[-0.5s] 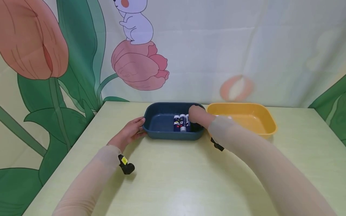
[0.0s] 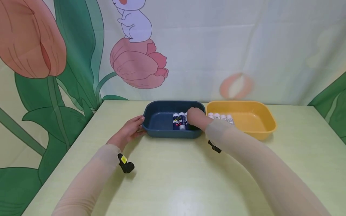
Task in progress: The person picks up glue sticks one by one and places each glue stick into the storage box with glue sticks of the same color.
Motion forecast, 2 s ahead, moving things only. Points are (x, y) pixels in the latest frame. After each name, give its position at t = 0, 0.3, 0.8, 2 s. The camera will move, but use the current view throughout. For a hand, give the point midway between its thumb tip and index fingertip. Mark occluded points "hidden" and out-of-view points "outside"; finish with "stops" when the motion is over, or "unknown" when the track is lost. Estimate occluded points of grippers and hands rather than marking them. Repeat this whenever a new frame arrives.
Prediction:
right hand: (185, 117) (186, 117) (185, 118) (207, 130)

